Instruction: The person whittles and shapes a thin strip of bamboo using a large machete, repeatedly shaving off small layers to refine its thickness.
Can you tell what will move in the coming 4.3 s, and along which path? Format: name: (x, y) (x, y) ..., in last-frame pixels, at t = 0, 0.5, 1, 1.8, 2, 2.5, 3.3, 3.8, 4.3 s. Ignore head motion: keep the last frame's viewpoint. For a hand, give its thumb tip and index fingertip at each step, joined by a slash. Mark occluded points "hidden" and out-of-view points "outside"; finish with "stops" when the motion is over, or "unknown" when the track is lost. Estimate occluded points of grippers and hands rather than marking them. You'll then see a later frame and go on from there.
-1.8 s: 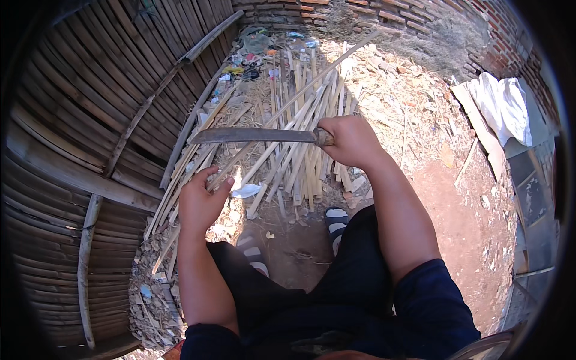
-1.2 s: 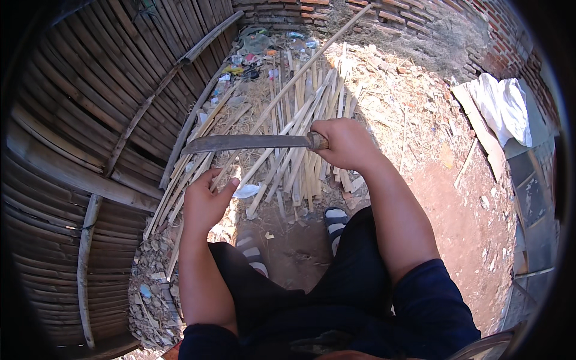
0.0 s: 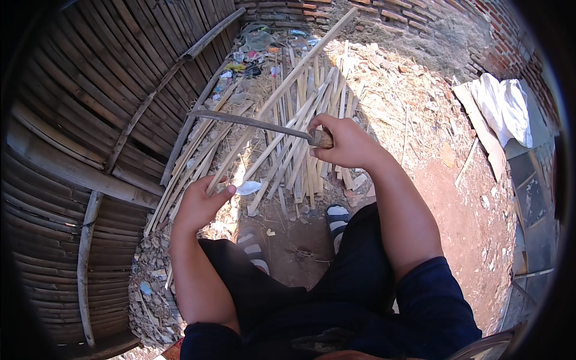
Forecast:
machete with wooden handle: (266, 126) (263, 132) (251, 144) (279, 100) (262, 134) (259, 144) (267, 119) (293, 87) (331, 63)
long thin bamboo strip: (267, 107) (255, 102) (264, 112) (272, 108) (277, 109) (272, 110) (263, 102) (266, 107) (271, 110)
right hand: (314, 153)/(316, 133) (315, 139)/(319, 116) (306, 138)/(312, 127) (324, 131)/(334, 122) (316, 136)/(325, 126) (316, 142)/(323, 131) (316, 140)/(328, 122) (325, 129)/(338, 121) (341, 114)/(351, 114)

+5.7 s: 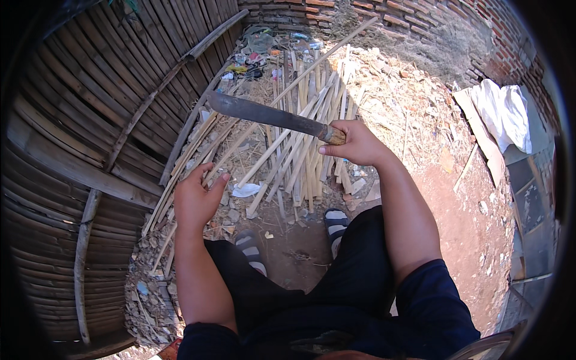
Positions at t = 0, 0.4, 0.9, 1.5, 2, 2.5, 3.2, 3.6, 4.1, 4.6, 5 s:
machete with wooden handle: (279, 118) (301, 82) (278, 133) (267, 145) (269, 145) (274, 138) (268, 151) (291, 111) (313, 89) (308, 92) (280, 132)
long thin bamboo strip: (267, 110) (262, 107) (257, 104) (247, 100) (255, 102) (260, 110) (261, 110) (255, 108) stops
left hand: (224, 178)/(206, 168) (222, 177)/(205, 167) (218, 172)/(199, 164) (210, 167)/(196, 161) (209, 169)/(195, 159) (211, 173)/(199, 162) stops
right hand: (322, 151)/(330, 142) (332, 129)/(341, 122) (334, 145)/(338, 137) (322, 152)/(327, 142) (324, 150)/(331, 142) (325, 149)/(330, 141) (321, 154)/(327, 143) (332, 142)/(339, 132) (340, 132)/(349, 125) (338, 133)/(346, 126) (327, 147)/(335, 137)

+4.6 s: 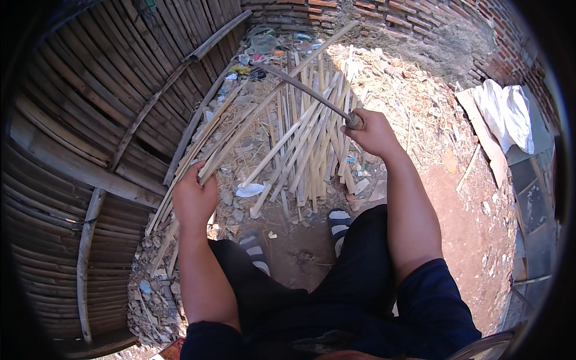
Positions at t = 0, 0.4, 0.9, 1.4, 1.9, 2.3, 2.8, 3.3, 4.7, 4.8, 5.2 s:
machete with wooden handle: (311, 93) (284, 133) (279, 142) (275, 144) (311, 91) (262, 159) (279, 134) (316, 89) (294, 106) (273, 144) (322, 84)
long thin bamboo strip: (257, 111) (259, 108) (260, 109) (265, 111) (260, 109) (273, 116) (271, 111) (261, 109) (266, 110) (273, 111) (263, 109)
left hand: (212, 174)/(202, 163) (213, 173)/(204, 164) (212, 173)/(204, 164) (218, 172)/(206, 164) (214, 173)/(205, 164) (222, 176)/(211, 168) (222, 173)/(212, 166) (214, 172)/(203, 163) (221, 171)/(208, 164) (224, 172)/(212, 165) (217, 171)/(205, 165)
right hand: (341, 133)/(349, 126) (330, 147)/(338, 137) (329, 153)/(332, 141) (324, 153)/(332, 143) (340, 130)/(350, 125) (314, 158)/(318, 146) (326, 151)/(333, 139) (343, 126)/(354, 125) (335, 141)/(342, 132) (323, 156)/(327, 145) (344, 130)/(352, 126)

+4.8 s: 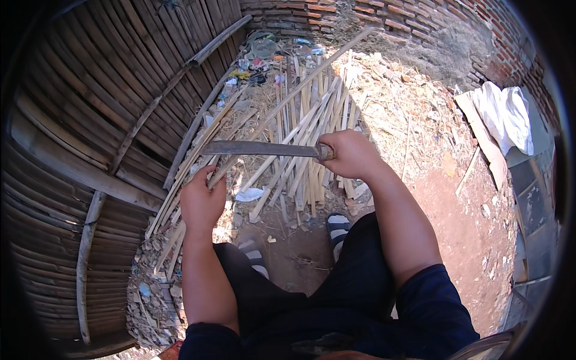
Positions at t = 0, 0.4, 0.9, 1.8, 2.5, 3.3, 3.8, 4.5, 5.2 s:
machete with wooden handle: (272, 149) (320, 90) (305, 99) (288, 120) (290, 122) (265, 164) (286, 134) (272, 156) (266, 163)
long thin bamboo strip: (271, 116) (261, 114) (259, 108) (261, 112) (263, 112) (266, 114) (260, 111) (268, 118) (269, 116)
right hand: (321, 161)/(325, 150) (341, 135)/(350, 131) (335, 141)/(342, 135) (332, 147)/(339, 138) (335, 147)/(342, 138) (317, 166)/(319, 154) (329, 155)/(334, 145) (322, 165)/(325, 154) (317, 168)/(320, 157)

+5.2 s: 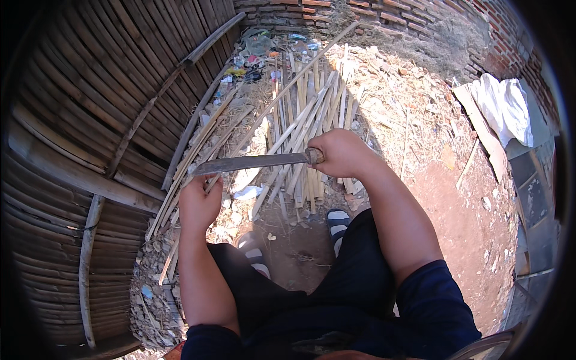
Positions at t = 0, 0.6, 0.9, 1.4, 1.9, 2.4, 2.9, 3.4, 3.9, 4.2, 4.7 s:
machete with wooden handle: (263, 161) (280, 134) (283, 119) (263, 160) (268, 153) (297, 109) (318, 87) (272, 139) (263, 162) (320, 84) (285, 117)
right hand: (315, 165)/(317, 153) (326, 153)/(329, 141) (327, 146)/(331, 136) (317, 162)/(319, 148) (319, 158)/(324, 149) (335, 138)/(344, 131) (342, 130)/(350, 125) (323, 148)/(327, 138) (317, 160)/(320, 149) (344, 127)/(350, 121) (329, 140)/(335, 132)

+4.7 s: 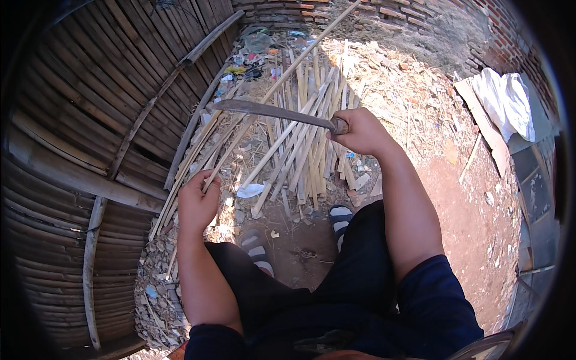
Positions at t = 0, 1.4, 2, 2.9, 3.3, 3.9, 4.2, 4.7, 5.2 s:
machete with wooden handle: (286, 114) (323, 84) (339, 76) (293, 117) (313, 104) (318, 89) (304, 97) (284, 133) (295, 119)
left hand: (218, 179)/(214, 175) (215, 179)/(210, 171) (214, 180)/(207, 170) (208, 181)/(199, 166) stops
right hand: (331, 137)/(337, 128) (348, 125)/(357, 121) (356, 120)/(366, 118) (342, 132)/(348, 125) (349, 135)/(357, 129) (351, 127)/(358, 120) (345, 127)/(353, 120) (334, 142)/(341, 133) (340, 141)/(346, 131)

